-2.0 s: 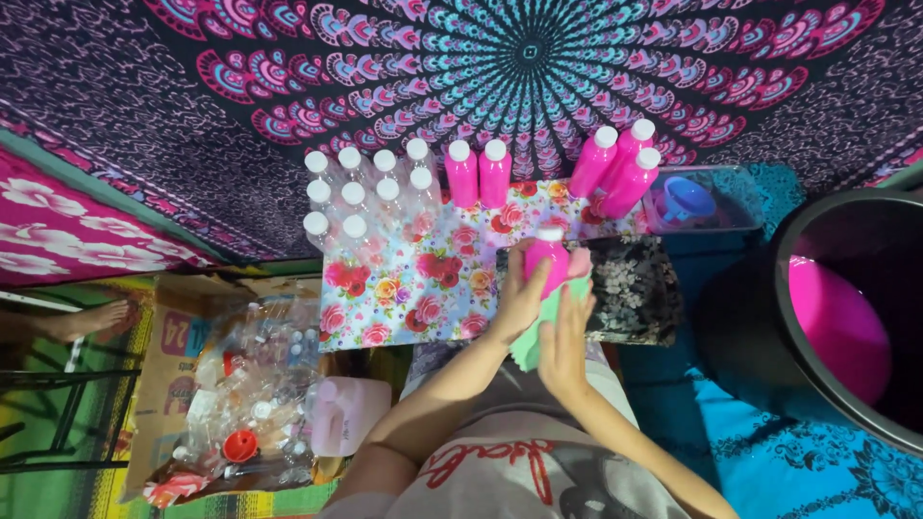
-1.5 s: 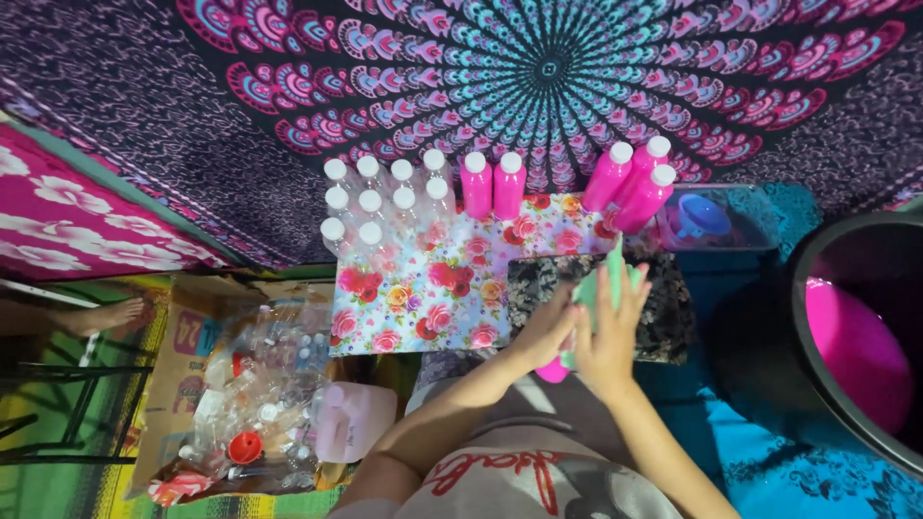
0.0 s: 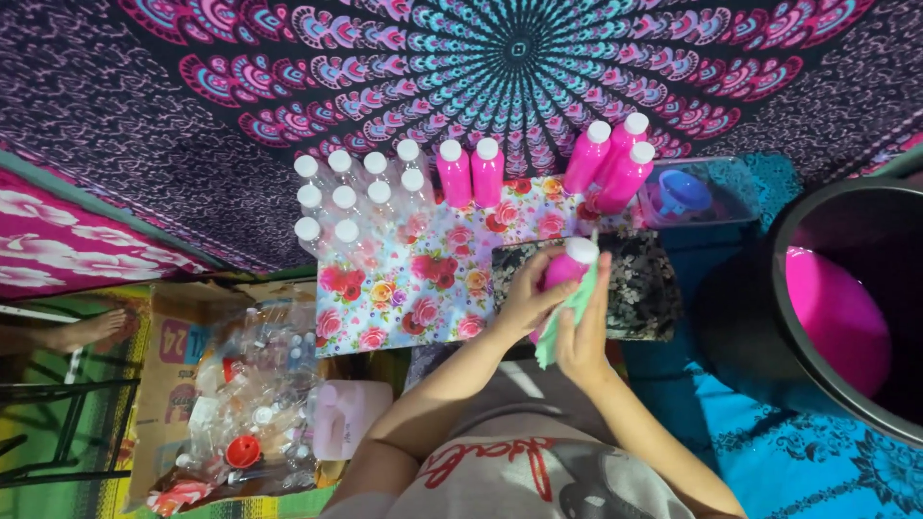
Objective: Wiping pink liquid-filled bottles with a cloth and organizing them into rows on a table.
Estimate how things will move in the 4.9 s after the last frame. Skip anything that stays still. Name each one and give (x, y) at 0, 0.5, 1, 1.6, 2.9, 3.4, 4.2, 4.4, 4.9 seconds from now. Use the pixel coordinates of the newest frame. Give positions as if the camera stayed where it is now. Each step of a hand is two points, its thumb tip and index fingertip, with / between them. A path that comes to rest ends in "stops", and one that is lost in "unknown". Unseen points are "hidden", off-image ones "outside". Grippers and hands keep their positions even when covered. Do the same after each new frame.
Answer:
pink liquid bottle with white cap: (562, 281) (559, 327) (535, 269) (575, 280) (534, 275) (575, 301) (566, 303) (557, 301) (535, 278)
green and pink cloth: (568, 313) (592, 294) (539, 335) (579, 312) (531, 337) (524, 301) (519, 294) (552, 337) (635, 293)
left hand: (582, 285)/(575, 254) (566, 284)/(582, 271) (506, 245)/(521, 226) (567, 289)/(560, 258) (535, 275)/(528, 244) (581, 322)/(575, 266) (587, 323)/(582, 291) (576, 317)/(563, 277) (565, 301)/(536, 251)
right hand: (566, 308)/(601, 266) (605, 267)/(592, 244) (551, 314)/(562, 277) (609, 272)/(580, 277) (534, 326)/(561, 288) (594, 298)/(564, 307) (578, 308)/(565, 307) (571, 312)/(564, 310) (640, 329)/(640, 311)

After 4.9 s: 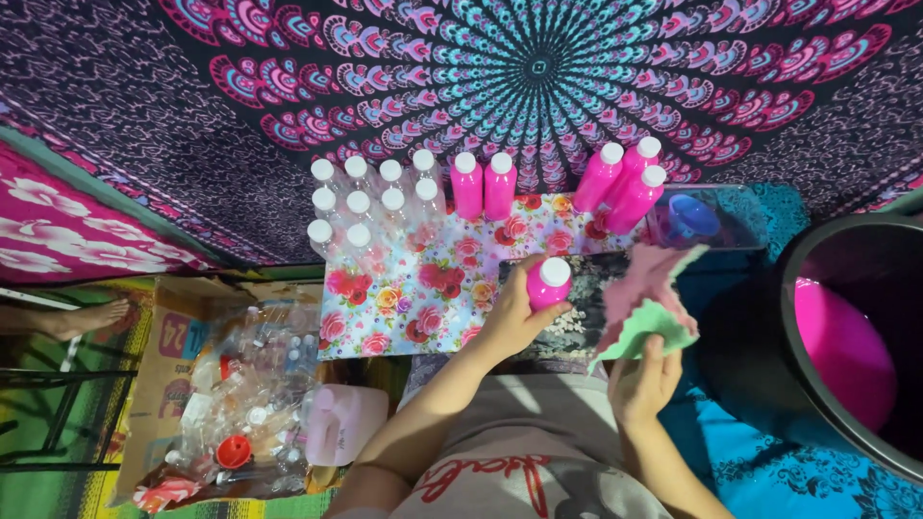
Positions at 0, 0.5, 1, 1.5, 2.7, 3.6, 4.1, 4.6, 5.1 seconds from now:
pink liquid bottle with white cap: (547, 285) (545, 321) (543, 353) (541, 293) (560, 285) (545, 192) (534, 196) stops
green and pink cloth: (645, 306) (560, 306) (558, 306) (559, 306) (579, 337) (631, 326) stops
pink liquid bottle with white cap: (499, 187) (499, 187) (499, 187) (499, 187) (499, 187) (499, 187) (499, 187) (499, 187) (518, 203)
left hand: (575, 309)/(548, 259) (587, 352)/(580, 308) (581, 359)/(576, 319) (544, 292)/(529, 261) (565, 320)/(576, 292) (551, 180)/(554, 159) (534, 182)/(534, 164) (530, 176)/(532, 162) (514, 192)/(530, 157)
right hand: (648, 342)/(649, 324) (555, 312)/(560, 298) (570, 309)/(572, 291) (541, 332)/(567, 295) (582, 320)/(568, 308) (657, 339)/(648, 314) (664, 344)/(655, 318) stops

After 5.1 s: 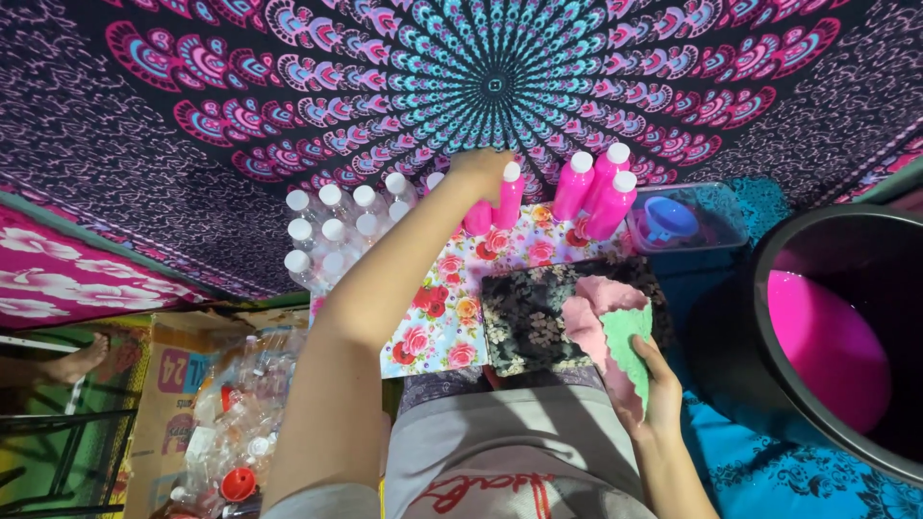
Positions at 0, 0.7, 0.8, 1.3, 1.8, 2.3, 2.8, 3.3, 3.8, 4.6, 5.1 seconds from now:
pink liquid bottle with white cap: (477, 215) (477, 209) (478, 207) (474, 200) (474, 200) (474, 200) (474, 200) (474, 200) (470, 201) (458, 207) (439, 210)
pink liquid bottle with white cap: (436, 185) (436, 185) (436, 185) (436, 185) (431, 213) (432, 211) (430, 211) (421, 212) (413, 208) stops
left hand: (489, 201)/(502, 166) (483, 166)/(487, 167) (486, 163)/(488, 165) (462, 187)/(476, 165) (438, 175)/(443, 176) (438, 177)/(441, 177) (439, 177)/(443, 178) (428, 177)/(431, 177) (468, 181)/(465, 164) (464, 181)/(464, 169) (511, 182)/(510, 166)

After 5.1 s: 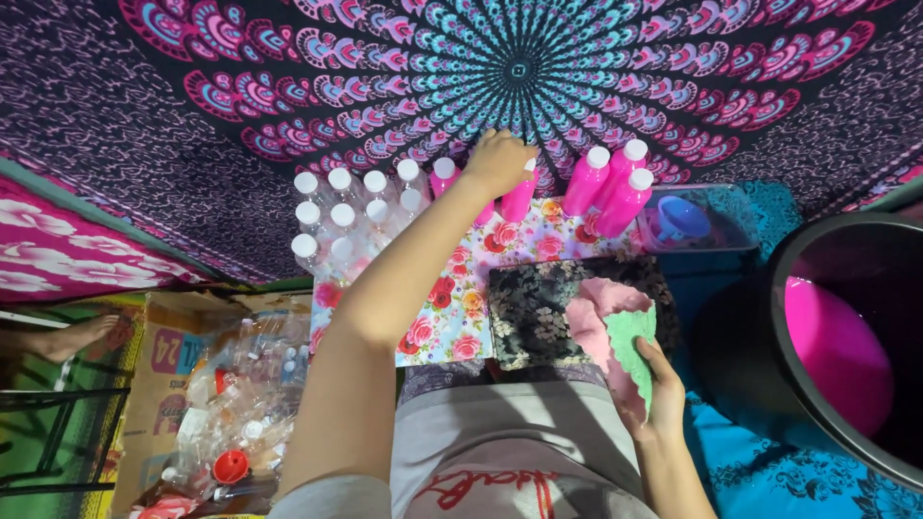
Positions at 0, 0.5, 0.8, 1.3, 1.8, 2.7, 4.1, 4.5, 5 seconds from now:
pink liquid bottle with white cap: (586, 182) (586, 182) (586, 182) (590, 187) (558, 212) (532, 312) (547, 308) (550, 288) (544, 323)
green and pink cloth: (616, 333) (620, 332) (616, 337) (617, 328) (599, 307) (551, 283) (558, 335) (581, 304) (552, 275)
left hand: (527, 175)/(527, 158) (521, 173)/(521, 158) (556, 167)/(551, 145) (598, 180)/(599, 151) (569, 202)/(556, 174) (538, 270)/(549, 259) (555, 290)/(565, 260) (543, 304)/(543, 270) (548, 330)/(546, 293)
right hand: (645, 347)/(634, 325) (648, 347)/(638, 322) (645, 350)/(634, 326) (644, 333)/(629, 328) (616, 305)/(616, 294) (554, 313)/(559, 275) (523, 342)/(558, 292) (542, 331)/(574, 281) (551, 291)/(554, 288)

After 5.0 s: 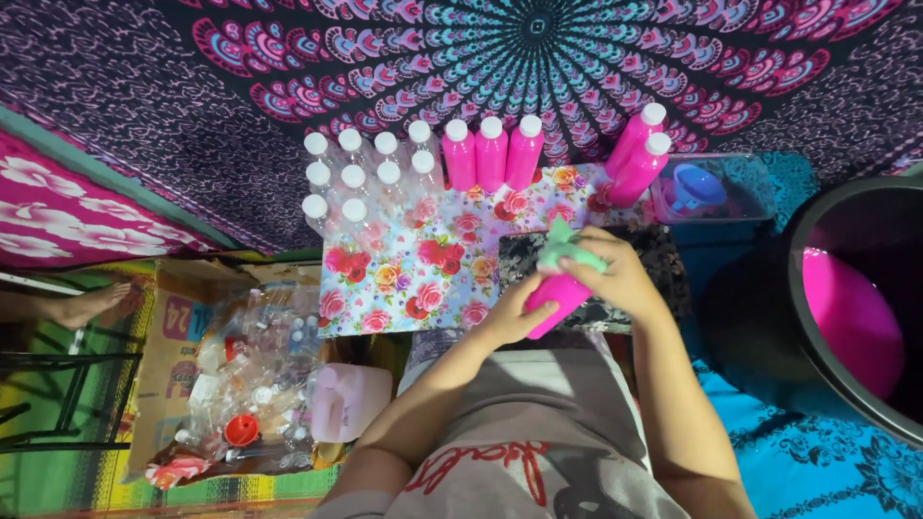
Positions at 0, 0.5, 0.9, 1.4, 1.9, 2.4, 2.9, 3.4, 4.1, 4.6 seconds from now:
pink liquid bottle with white cap: (557, 300) (555, 279) (558, 275) (555, 278) (551, 283) (560, 307) (559, 279) (554, 253) (569, 302) (539, 252)
green and pink cloth: (567, 251) (594, 245) (553, 269) (551, 257) (542, 284) (580, 294) (567, 291) (533, 311) (602, 276) (537, 306)
left hand: (561, 307)/(559, 270) (551, 279)/(550, 249) (542, 287)/(547, 258) (543, 296)/(552, 274) (552, 281)/(551, 246) (548, 287)/(567, 271) (556, 278)/(560, 252) (539, 261)/(541, 233) (578, 314)/(567, 273) (532, 261)/(539, 248)
right hand: (565, 267)/(568, 264) (579, 266)/(575, 241) (546, 321)/(537, 265) (570, 270)/(592, 233) (549, 306)/(560, 266) (556, 256)/(567, 246) (590, 243)/(582, 221) (530, 310)/(538, 271) (615, 223)/(586, 250) (547, 295)/(565, 258)

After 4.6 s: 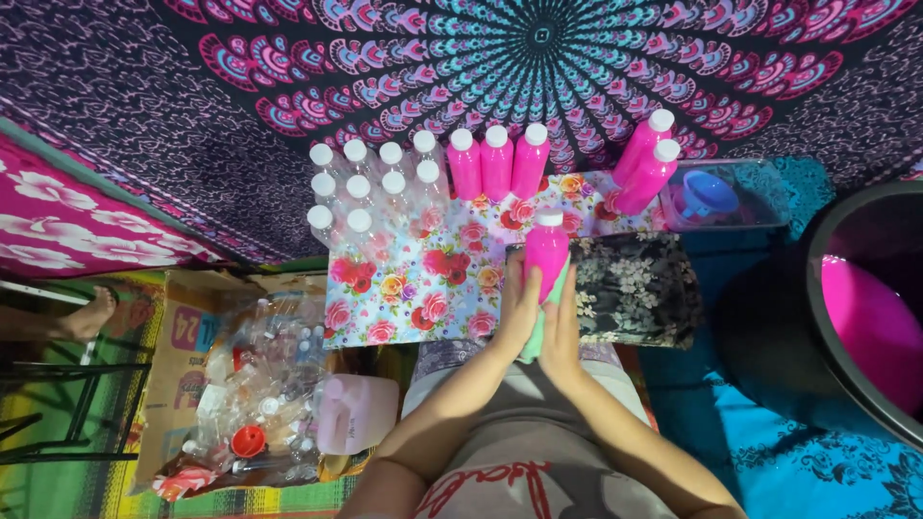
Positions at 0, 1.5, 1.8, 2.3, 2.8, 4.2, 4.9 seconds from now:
pink liquid bottle with white cap: (544, 259) (561, 293) (549, 290) (562, 307) (567, 290) (478, 199) (474, 201)
green and pink cloth: (542, 314) (575, 330) (563, 317) (577, 273) (588, 311) (669, 311) (670, 312)
left hand: (537, 269)/(544, 256) (604, 307)/(570, 272) (585, 296)/(559, 274) (598, 325)/(567, 278) (587, 328)/(587, 286) (490, 190)/(485, 165) (485, 188)/(476, 162)
right hand: (551, 303)/(570, 266) (581, 253)/(537, 257) (590, 268)/(563, 285) (567, 261)/(566, 261) (598, 318)/(613, 286) (667, 281)/(662, 249) (689, 277)/(666, 253)

